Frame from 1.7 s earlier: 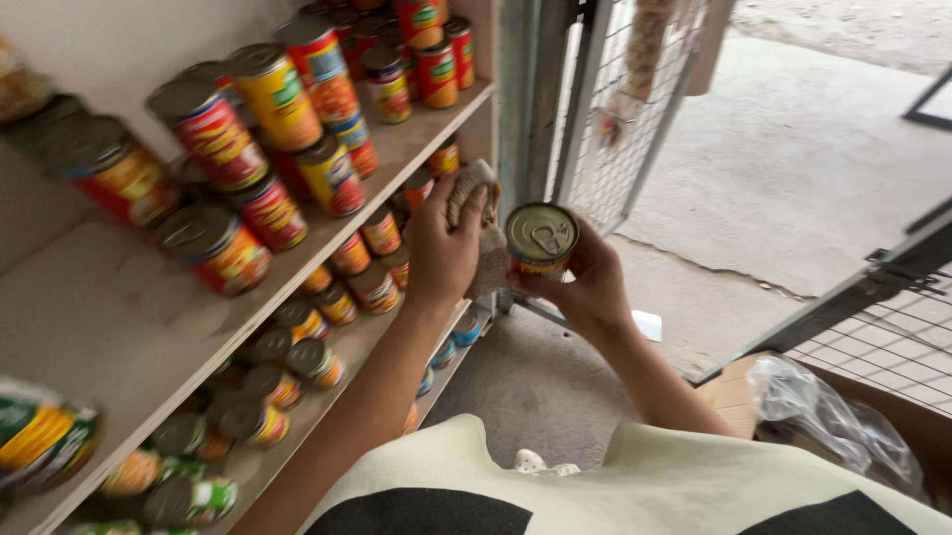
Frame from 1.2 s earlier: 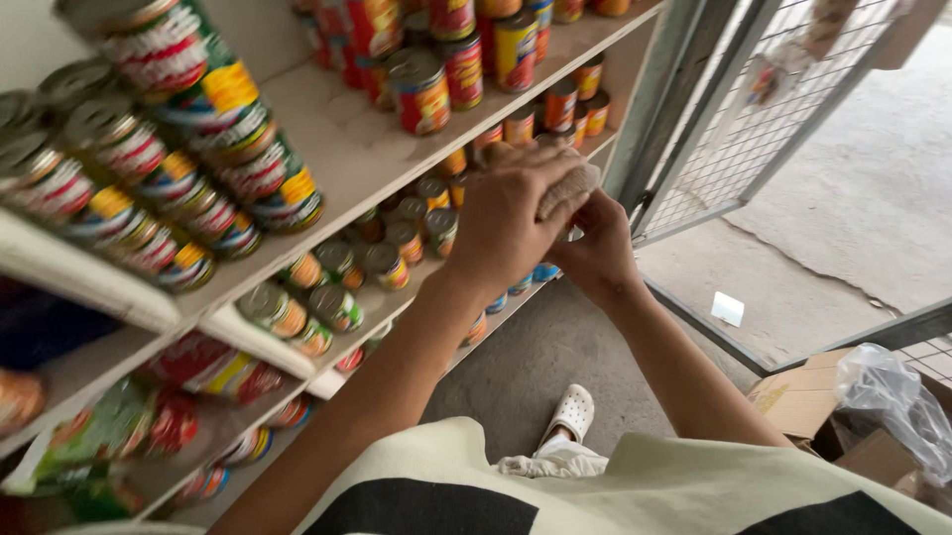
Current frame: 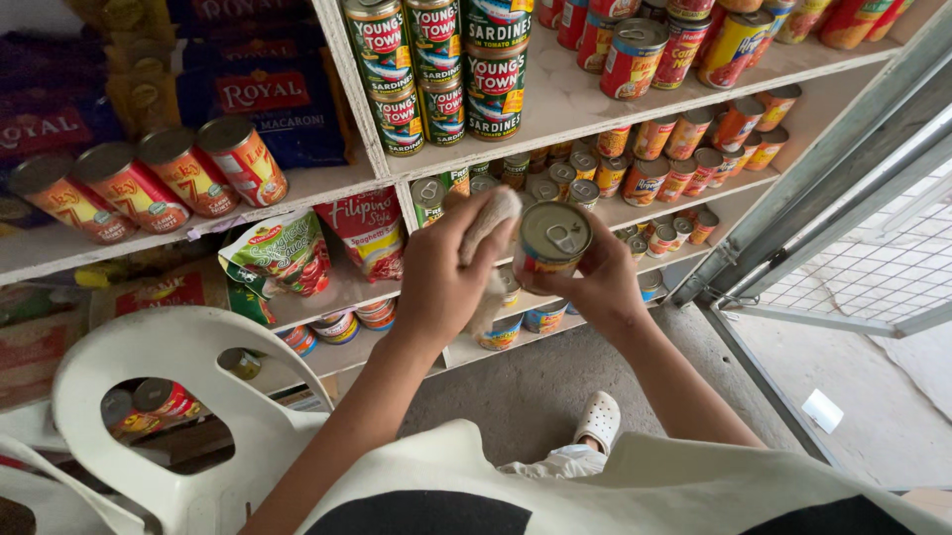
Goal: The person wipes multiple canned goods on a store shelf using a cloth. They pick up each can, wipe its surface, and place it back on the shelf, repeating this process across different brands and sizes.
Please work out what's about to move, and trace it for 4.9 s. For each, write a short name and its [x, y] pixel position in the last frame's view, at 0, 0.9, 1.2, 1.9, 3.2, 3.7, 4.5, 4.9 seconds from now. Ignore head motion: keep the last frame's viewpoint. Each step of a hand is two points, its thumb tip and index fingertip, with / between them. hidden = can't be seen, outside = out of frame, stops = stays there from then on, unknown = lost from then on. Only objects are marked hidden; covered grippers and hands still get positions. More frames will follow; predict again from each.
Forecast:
brown and white striped cloth: [488, 245] [458, 314] [427, 317] [386, 353] [339, 210] [341, 216] [548, 181] [613, 133]
red Lucky 7 can with blue rim and pull tab: [552, 242] [489, 267] [466, 260] [403, 231] [311, 131] [307, 135] [316, 141] [316, 141]
left hand: [516, 233]/[513, 196] [453, 238]/[473, 235] [423, 254]/[445, 253] [382, 299]/[363, 267] [323, 157]/[299, 173] [327, 167]/[289, 176] [537, 148]/[518, 134] [600, 74]/[600, 84]
right hand: [532, 282]/[552, 215] [476, 322]/[485, 237] [447, 316]/[461, 225] [377, 271]/[398, 190] [311, 195]/[314, 144] [326, 206]/[335, 139] [653, 122]/[649, 106] [718, 78]/[728, 54]

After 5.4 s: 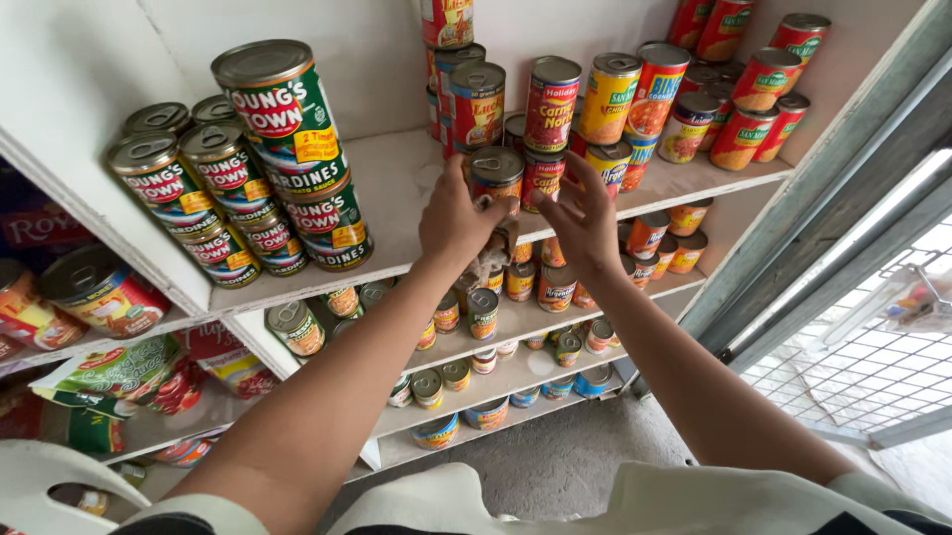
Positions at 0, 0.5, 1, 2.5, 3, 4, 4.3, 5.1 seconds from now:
brown and white striped cloth: [491, 253] [499, 243] [496, 330] [561, 331] [470, 343] [77, 455] outside [29, 353]
red Lucky 7 can with blue rim and pull tab: [495, 178] [495, 179] [543, 275] [589, 310] [523, 311] [168, 318] [68, 244] [88, 224]
left hand: [513, 201]/[460, 157] [521, 193]/[480, 165] [537, 297]/[525, 246] [569, 331]/[565, 306] [459, 292]/[484, 291] [119, 407]/[59, 337] outside [21, 290]/outside
right hand: [534, 196]/[560, 155] [545, 201]/[562, 165] [534, 321]/[531, 254] [572, 348]/[595, 274] [500, 362]/[505, 290] [53, 395]/[93, 299] outside outside/[38, 237]

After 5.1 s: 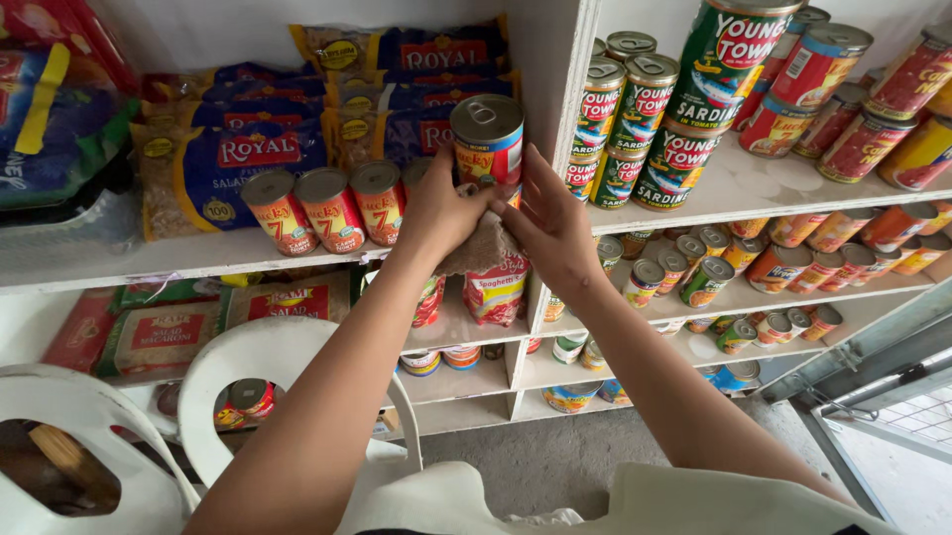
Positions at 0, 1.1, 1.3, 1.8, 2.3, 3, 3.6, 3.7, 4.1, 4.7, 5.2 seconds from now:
brown and white striped cloth: [483, 242] [767, 251] [777, 240] [788, 216] [858, 167] outside outside outside outside outside [906, 302]
red Lucky 7 can with blue rim and pull tab: [486, 143] [442, 167] stops
red Lucky 7 can with blue rim and pull tab: [818, 65] [818, 65] [818, 65] [834, 65] outside outside outside outside outside outside outside
left hand: [513, 186]/[465, 141] [771, 211]/[765, 205] [771, 202]/[763, 209] [776, 177]/[777, 186] [864, 119]/[853, 122] outside outside outside outside outside [926, 280]/[950, 289]
right hand: [499, 207]/[529, 144] [834, 179]/[843, 152] [822, 110]/[873, 76] [805, 91]/[889, 46] [929, 181]/outside outside outside outside outside outside outside

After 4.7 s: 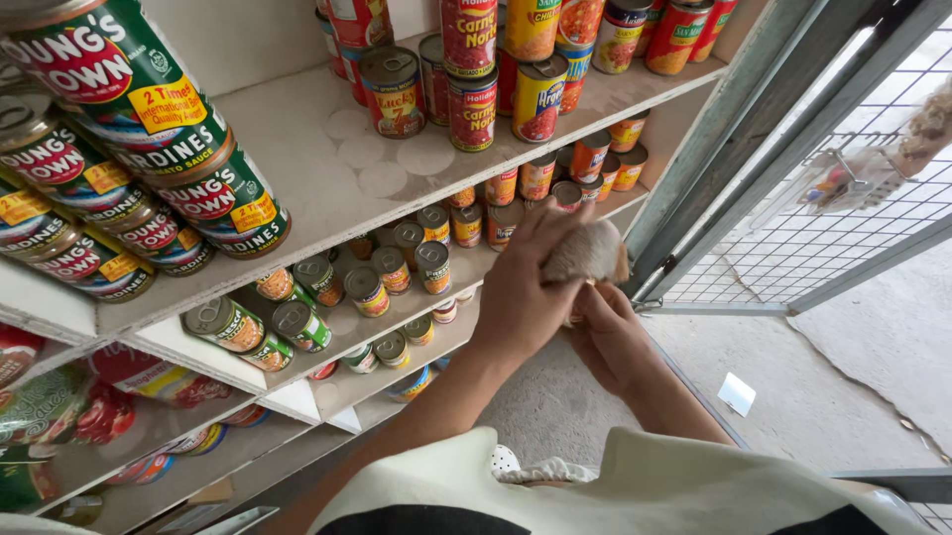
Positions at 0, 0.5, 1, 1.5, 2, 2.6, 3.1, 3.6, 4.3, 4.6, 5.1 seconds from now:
brown and white striped cloth: [585, 253] [500, 282] [494, 245] [563, 276] [308, 413] outside outside outside outside outside [94, 460]
red Lucky 7 can with blue rim and pull tab: [583, 297] [547, 279] [548, 265] [481, 273] [418, 280] [13, 466] outside outside outside stops
left hand: [586, 271]/[579, 210] [508, 255]/[536, 254] [507, 235]/[513, 250] [537, 298]/[556, 238] [304, 413]/[317, 385] outside outside outside outside outside outside/[88, 407]
right hand: [586, 276]/[566, 278] [550, 279]/[549, 268] [594, 253]/[545, 245] [557, 261]/[518, 255] [427, 272]/[399, 277] outside outside outside outside outside [12, 367]/[36, 329]

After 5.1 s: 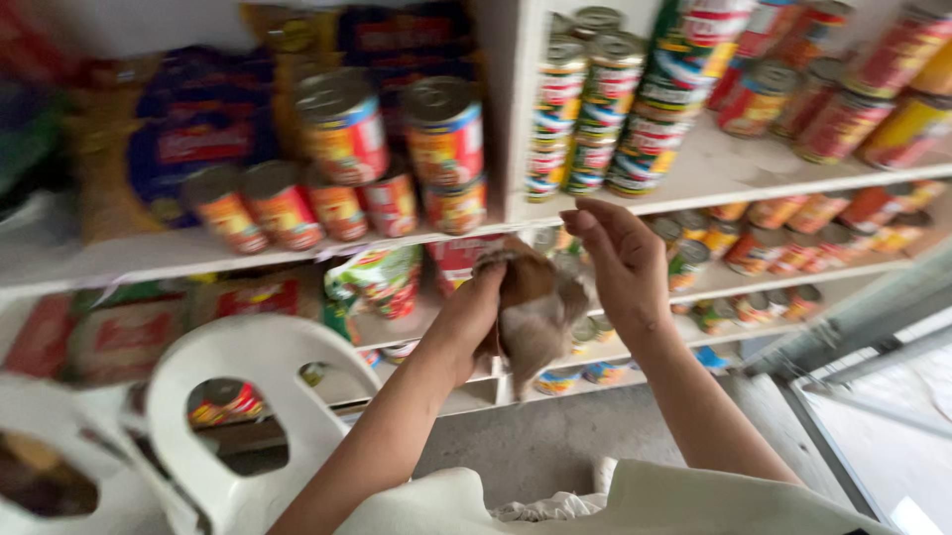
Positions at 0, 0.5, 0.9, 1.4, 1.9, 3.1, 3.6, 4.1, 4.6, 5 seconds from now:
brown and white striped cloth: [533, 312] [739, 251] [805, 240] [808, 252] [875, 270] [774, 200] [762, 180] [885, 111] outside outside
red Lucky 7 can with blue rim and pull tab: [759, 98] [759, 98] [759, 98] [759, 98] [759, 98] [752, 112] [738, 113] [855, 187] outside outside
left hand: [497, 263]/[522, 275] [698, 203]/[724, 221] [774, 203]/[754, 224] [828, 196]/[834, 213] [857, 247]/[858, 237] [780, 181]/[753, 175] [763, 157]/[738, 155] [908, 137]/[854, 116] outside outside
right hand: [583, 221]/[578, 203] [802, 188]/[789, 190] [869, 158]/[854, 165] [905, 199]/[878, 208] [933, 257]/[911, 236] [762, 128]/[816, 104] [740, 115]/[788, 86] [864, 191]/[927, 133] outside outside

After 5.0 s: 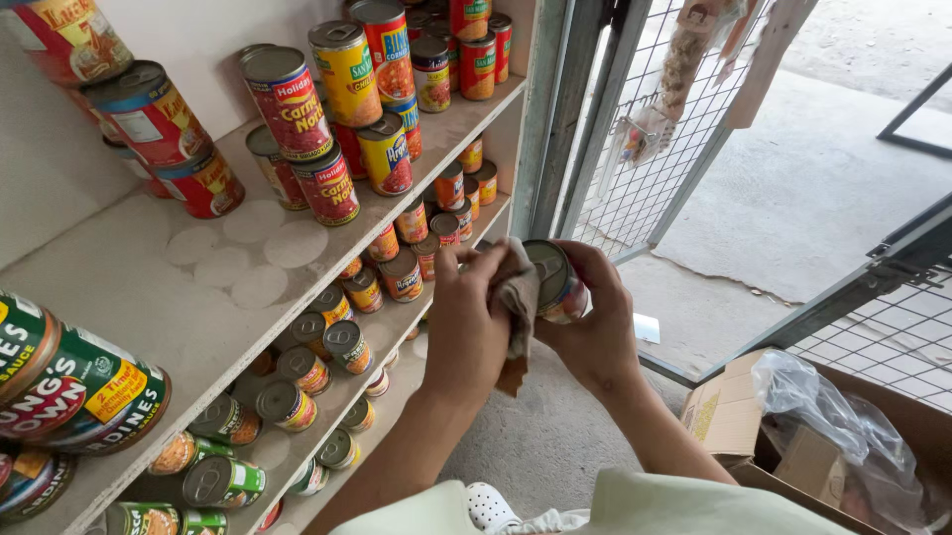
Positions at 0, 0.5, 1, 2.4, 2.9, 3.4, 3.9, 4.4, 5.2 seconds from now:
brown and white striped cloth: [515, 305] [477, 341] [362, 407] outside outside outside outside hidden hidden
red Lucky 7 can with blue rim and pull tab: [555, 282] [499, 338] [380, 428] outside outside outside outside hidden hidden
left hand: [509, 287]/[504, 245] [465, 324]/[460, 303] [360, 387]/[339, 365] [240, 470]/[295, 468] [223, 516]/[268, 496] outside outside unknown
right hand: [516, 314]/[552, 243] [463, 368]/[477, 289] [373, 465]/[369, 364] outside/[241, 450] [351, 532]/[378, 455] outside outside unknown

